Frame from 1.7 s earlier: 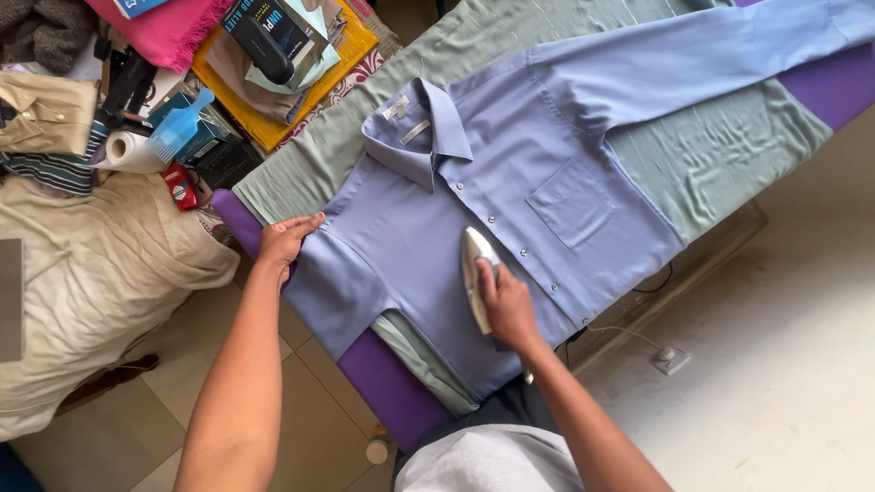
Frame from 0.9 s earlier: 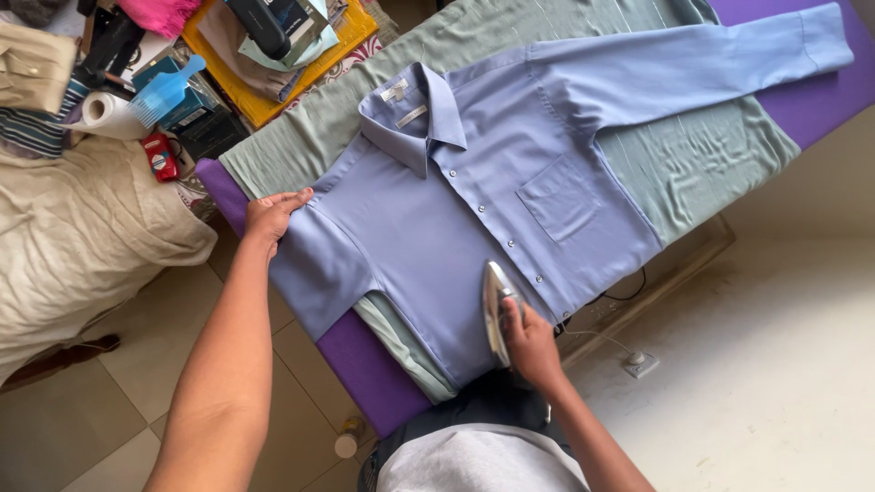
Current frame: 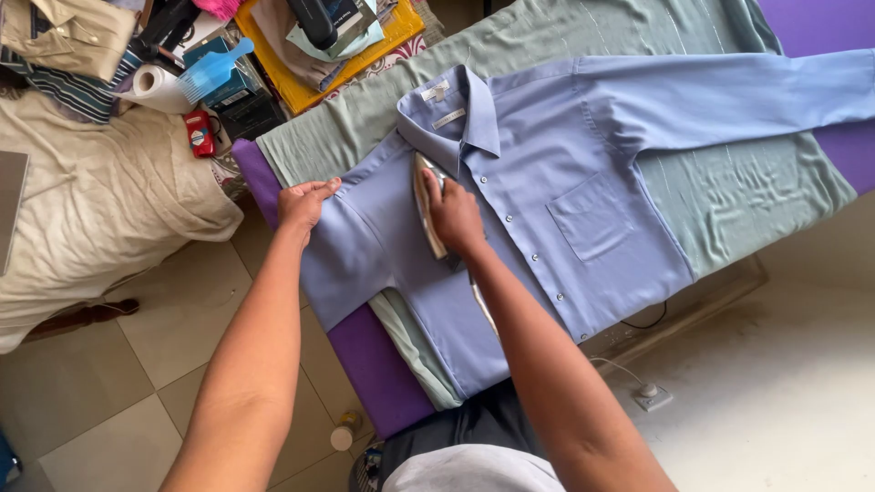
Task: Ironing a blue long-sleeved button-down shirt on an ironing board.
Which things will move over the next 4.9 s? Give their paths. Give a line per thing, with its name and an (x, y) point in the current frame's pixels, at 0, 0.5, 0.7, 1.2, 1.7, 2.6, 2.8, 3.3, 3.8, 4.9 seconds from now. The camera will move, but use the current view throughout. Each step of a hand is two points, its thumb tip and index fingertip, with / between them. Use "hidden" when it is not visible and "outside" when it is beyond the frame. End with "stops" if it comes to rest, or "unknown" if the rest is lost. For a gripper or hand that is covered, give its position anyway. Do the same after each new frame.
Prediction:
silver and grey clothes iron: (436, 208) (462, 315) (475, 332) (546, 335) (577, 247) (583, 254) (578, 249) (534, 169) (542, 111) (630, 289)
blue long-sleeved button-down shirt: (522, 239) (524, 239) (526, 241) (530, 238) (530, 238) (530, 238) (504, 240) (511, 232) (502, 226) (523, 229)
left hand: (339, 182)/(334, 188) (341, 181)/(336, 186) (341, 181)/(335, 188) (478, 263)/(451, 231) (498, 285)/(460, 251) (473, 109)/(461, 112) (452, 91)/(441, 99) (452, 72)/(442, 86) (445, 72)/(436, 86) (581, 94)/(580, 29)
right hand: (426, 176)/(436, 201) (452, 311)/(457, 322) (464, 331)/(470, 338) (546, 337)/(553, 349) (570, 232)/(589, 234) (568, 259)/(588, 257) (561, 255)/(582, 250) (504, 157)/(525, 156) (528, 87)/(547, 95) (611, 297)/(630, 296)

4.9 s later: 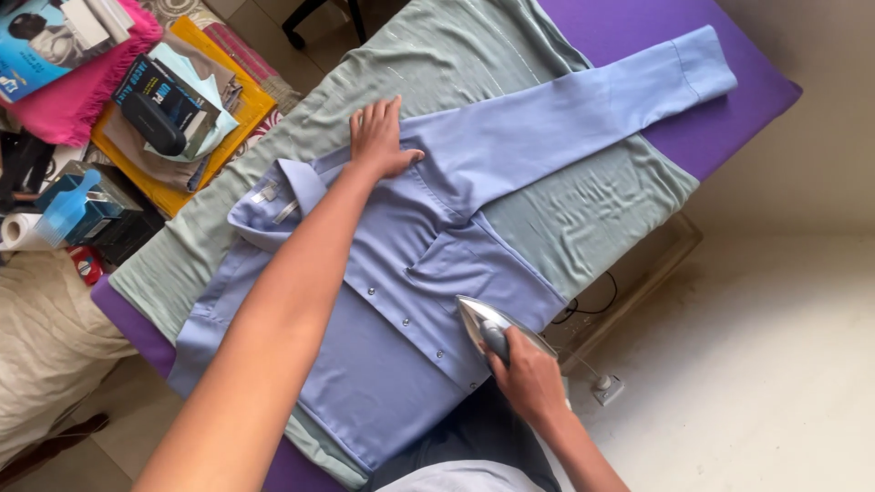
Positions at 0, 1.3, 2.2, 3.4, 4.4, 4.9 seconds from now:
silver and grey clothes iron: (500, 336) (440, 221) (531, 283) (667, 190) stops
blue long-sleeved button-down shirt: (388, 301) (390, 291) (411, 310) (411, 310) (403, 290) (363, 255)
left hand: (425, 147)/(400, 91) (339, 151)/(333, 152) (326, 177)/(299, 155) (344, 401)/(319, 403) (227, 291)/(214, 294) (163, 251)/(156, 259)
right hand: (486, 348)/(506, 341) (412, 207)/(438, 199) (525, 279)/(551, 284) (573, 273)/(604, 258) (414, 119)/(410, 99) (368, 52)/(376, 47)

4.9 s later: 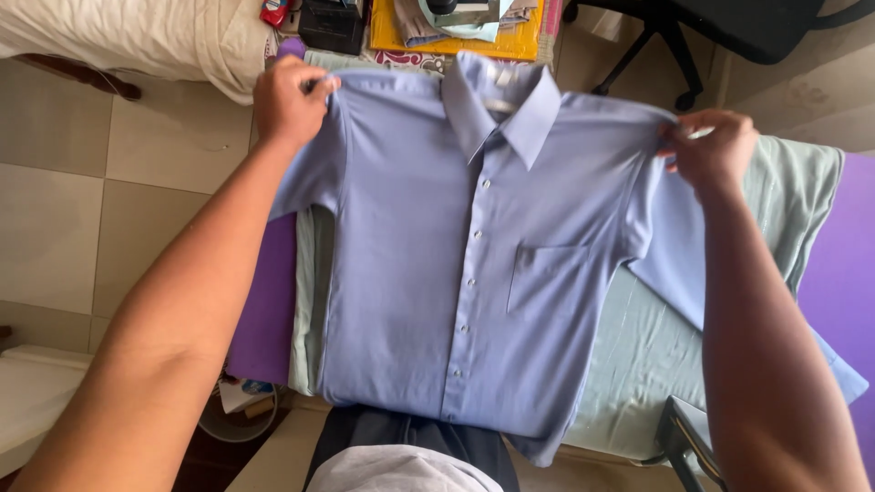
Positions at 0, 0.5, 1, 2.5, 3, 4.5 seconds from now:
blue long-sleeved button-down shirt: (472, 260) (492, 220) (494, 246) (483, 270) (482, 277) (481, 269)
right hand: (667, 125)/(677, 128) (727, 80)/(740, 64) (595, 345)/(609, 358) (455, 432)/(444, 412) (464, 444)/(466, 417) (556, 439)/(584, 426)

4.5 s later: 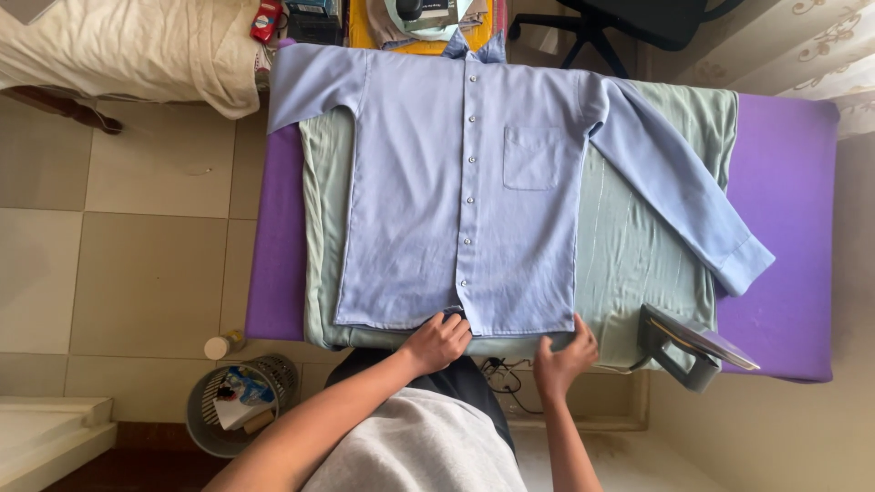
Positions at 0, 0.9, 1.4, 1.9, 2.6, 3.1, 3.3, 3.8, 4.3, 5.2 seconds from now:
silver and grey clothes iron: (690, 347) (690, 347) (690, 347) (690, 347) (553, 295) (417, 261) (416, 258) (431, 227) (406, 253) (397, 163)
left hand: (457, 340)/(456, 339) (398, 313)/(387, 291) (446, 327)/(448, 322) (458, 324)/(445, 329) (355, 280)/(343, 271) (370, 142)/(371, 144) (378, 129)/(382, 140) (363, 229)/(352, 217) (348, 316)/(347, 320) (344, 97)/(344, 110)
right hand: (551, 335)/(572, 315) (500, 331)/(530, 310) (466, 328)/(464, 318) (563, 336)/(597, 341) (551, 302)/(570, 311) (405, 260)/(427, 263) (404, 255)/(423, 261) (419, 217)/(443, 218) (392, 251)/(418, 242) (385, 137)/(408, 152)

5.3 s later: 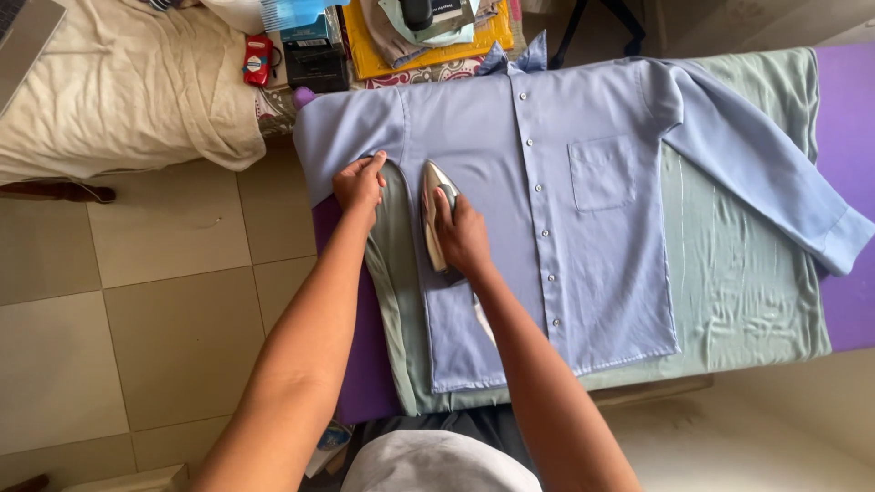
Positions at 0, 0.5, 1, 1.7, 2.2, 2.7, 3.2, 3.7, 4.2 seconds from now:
silver and grey clothes iron: (442, 219) (436, 228) (447, 269) (519, 334) (530, 298) (523, 278) (505, 223) (462, 293) (457, 287)
left hand: (385, 154)/(385, 167) (383, 151)/(383, 164) (379, 148)/(380, 161) (476, 303)/(476, 275) (477, 331)/(459, 296) (470, 348)/(439, 313) (453, 379)/(448, 382) (449, 385)/(450, 389) (448, 390)/(448, 394)
right hand: (437, 196)/(452, 211) (432, 209)/(443, 229) (443, 250)/(451, 268) (527, 316)/(525, 328) (527, 273)/(534, 288) (528, 239)/(521, 264) (496, 182)/(502, 213) (456, 266)/(459, 294) (451, 258)/(458, 280)

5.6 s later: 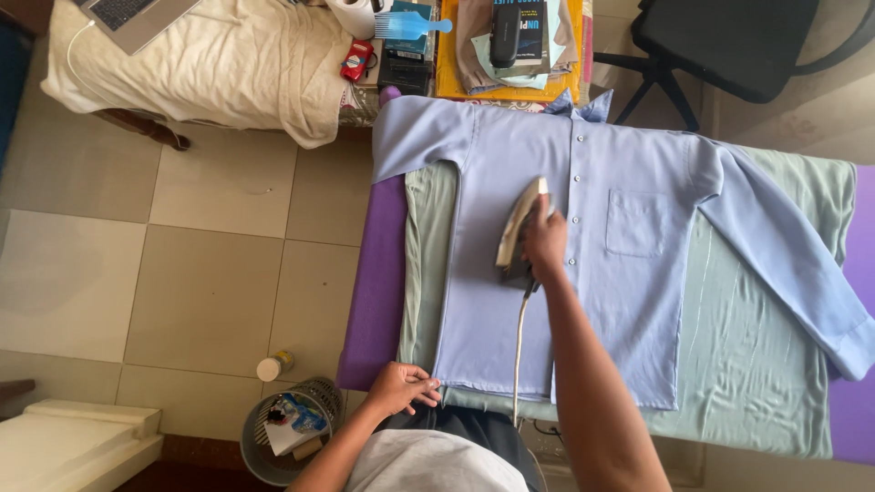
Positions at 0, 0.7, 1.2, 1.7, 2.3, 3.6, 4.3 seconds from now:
silver and grey clothes iron: (524, 231) (530, 326) (463, 330) (525, 354) (530, 309) (548, 191) (514, 174)
left hand: (436, 380)/(434, 386) (431, 386)/(428, 393) (430, 386)/(428, 391) (476, 332)/(476, 329) (472, 309)/(468, 272) (462, 346)/(454, 301) (463, 354)/(454, 299)
right hand: (541, 195)/(530, 220) (543, 302)/(532, 324) (455, 313)/(460, 333) (538, 332)/(524, 353) (551, 280)/(533, 304) (563, 147)/(551, 181) (522, 133)/(513, 163)

